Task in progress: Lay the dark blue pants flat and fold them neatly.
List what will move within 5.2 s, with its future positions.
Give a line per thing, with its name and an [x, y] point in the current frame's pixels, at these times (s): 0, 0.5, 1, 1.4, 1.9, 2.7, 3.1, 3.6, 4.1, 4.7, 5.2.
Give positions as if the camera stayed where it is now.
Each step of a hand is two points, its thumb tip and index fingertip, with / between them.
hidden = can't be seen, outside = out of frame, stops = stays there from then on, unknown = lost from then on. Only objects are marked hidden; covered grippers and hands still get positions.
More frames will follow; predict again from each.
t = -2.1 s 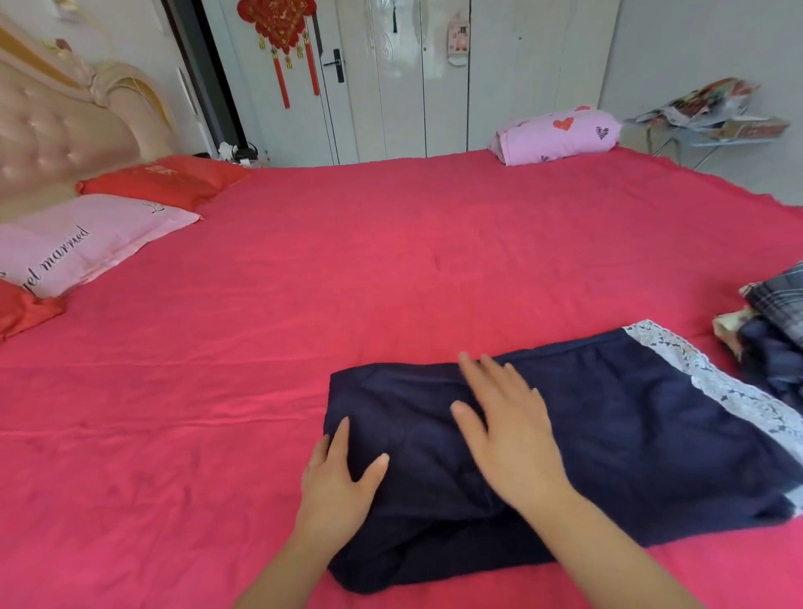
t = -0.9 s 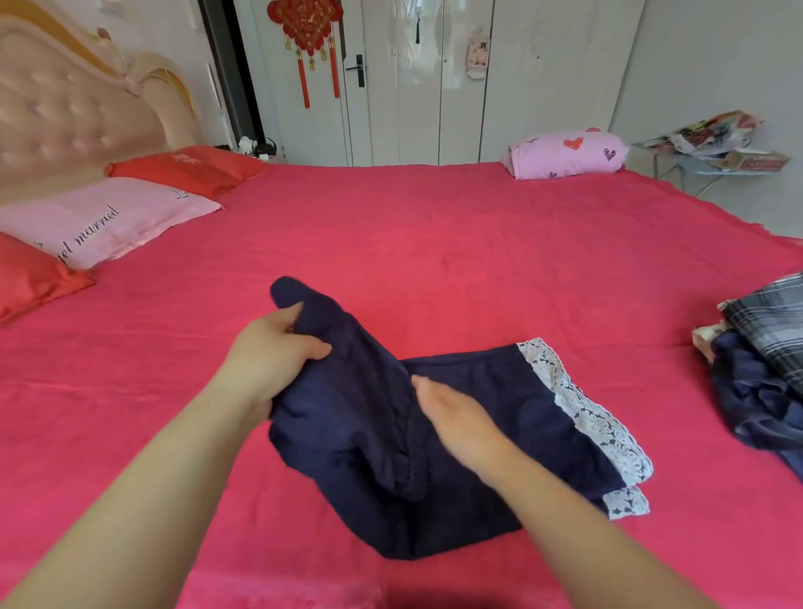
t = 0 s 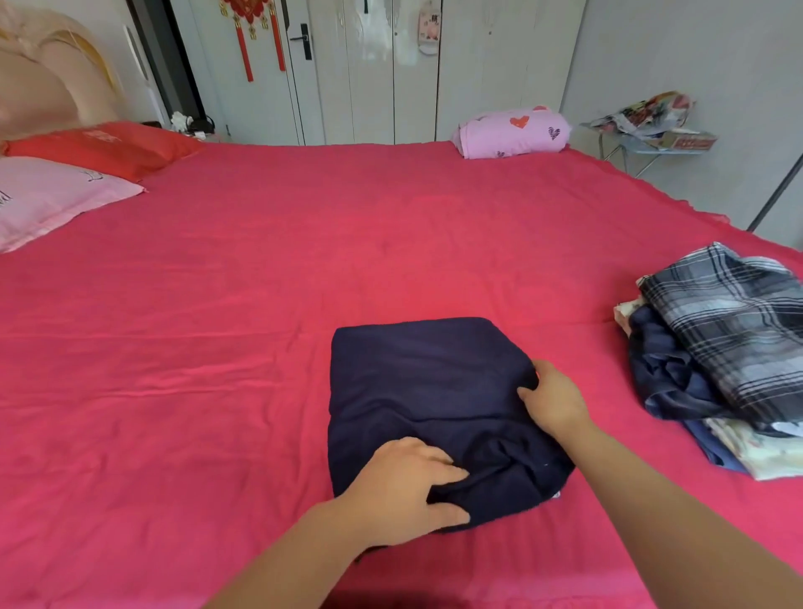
dark blue pants with lace trim: [439, 414] [439, 440] [435, 439] [439, 434] [440, 434] [485, 434] [633, 480] [784, 380] outside outside [790, 347]
left hand: [470, 505]/[474, 460] [406, 435]/[385, 387] [396, 390]/[370, 359] [396, 391]/[370, 364] [389, 400]/[349, 396] [407, 387]/[380, 361] [546, 421]/[494, 374] [710, 301]/[674, 273] [785, 230]/[800, 175] outside/[793, 250] [779, 331]/[760, 278]
right hand: [521, 388]/[524, 369] [484, 447]/[498, 403] [456, 373]/[465, 344] [470, 373]/[477, 343] [483, 405]/[506, 386] [555, 392]/[564, 369] [767, 433]/[779, 388] outside outside outside [800, 332]/[797, 298]

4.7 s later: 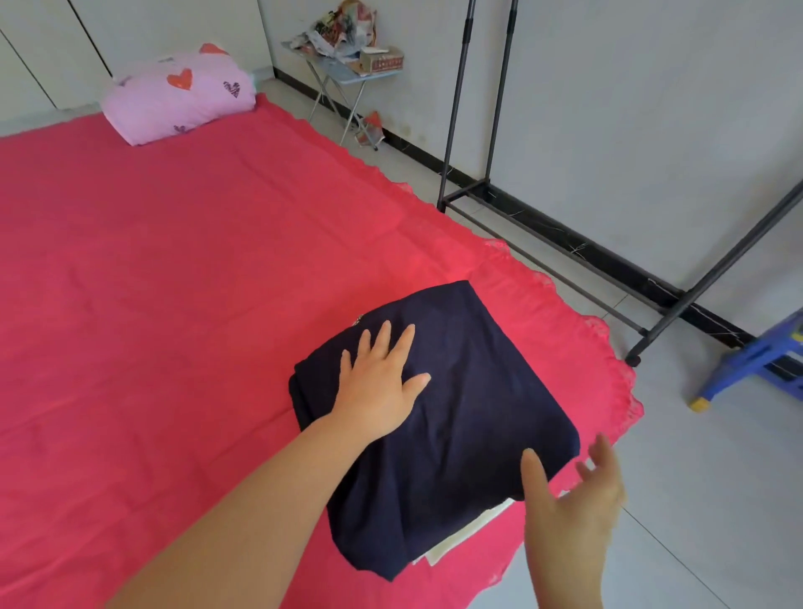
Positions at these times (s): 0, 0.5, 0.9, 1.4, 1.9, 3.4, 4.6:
dark blue pants with lace trim: [433, 424] [428, 420] [425, 411] [412, 405] [426, 407] [434, 417] [455, 320]
stack of folded clothes: [462, 534] hidden hidden hidden hidden hidden [514, 481]
left hand: [424, 370]/[408, 320] [423, 397]/[400, 342] [421, 398]/[396, 347] [388, 379]/[352, 341] [388, 381]/[328, 347] [386, 408]/[368, 412] [364, 281]/[330, 296]
right hand: [522, 454]/[576, 426] [436, 393]/[429, 353] [429, 391]/[421, 353] [414, 366]/[420, 320] [428, 373]/[436, 317] [452, 385]/[443, 364] [491, 275]/[468, 273]

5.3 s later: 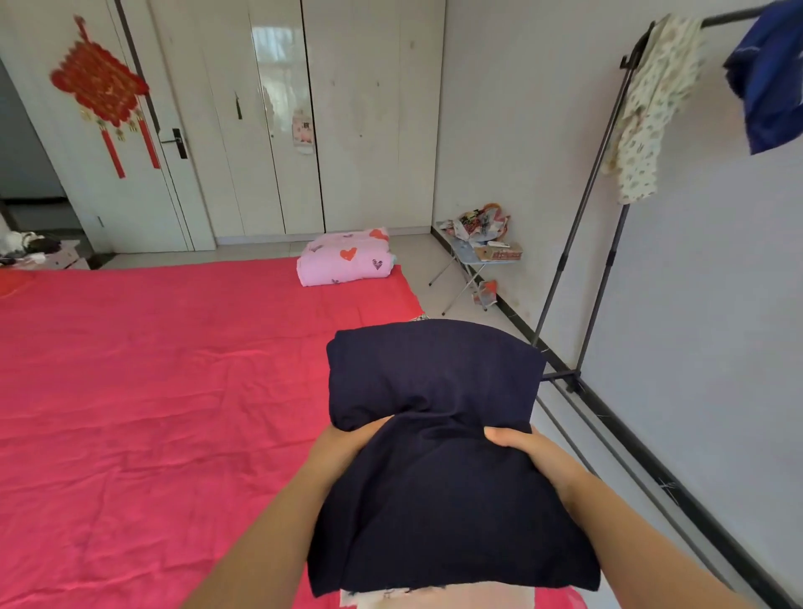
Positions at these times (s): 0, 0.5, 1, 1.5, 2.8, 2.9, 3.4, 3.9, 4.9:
dark blue pants with lace trim: [445, 455] [558, 395] [528, 335] [505, 277] [386, 230] [382, 233] [358, 251] [355, 280] [354, 288]
stack of folded clothes: [439, 596] [510, 482] [555, 409] [541, 325] [414, 247] [410, 247] [396, 266] [384, 282] hidden
left hand: [388, 413]/[375, 415] [503, 369]/[478, 386] [487, 317]/[472, 333] [478, 264]/[463, 280] [370, 226]/[365, 239] [366, 229]/[361, 243] [346, 247]/[341, 263] [345, 284]/[342, 296] [353, 286]/[343, 297]
right hand: [480, 436]/[479, 417] [596, 373]/[570, 367] [553, 314]/[533, 315] [518, 259]/[503, 266] [389, 217]/[381, 224] [383, 219]/[374, 226] [357, 239]/[348, 247] [349, 270]/[341, 277] [347, 284]/[337, 288]

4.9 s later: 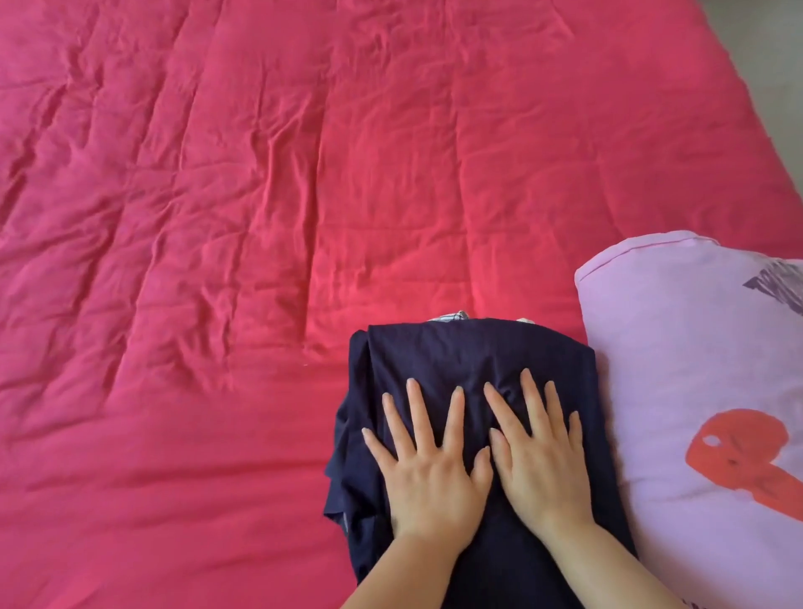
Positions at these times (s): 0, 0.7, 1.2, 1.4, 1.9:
left hand: [483, 457]/[452, 410] [482, 514]/[447, 465] [492, 505]/[456, 462] [488, 452]/[466, 392] [488, 405]/[469, 351]
right hand: [495, 432]/[488, 388] [490, 459]/[500, 399] [504, 469]/[510, 415] [501, 434]/[530, 369] [493, 396]/[510, 347]

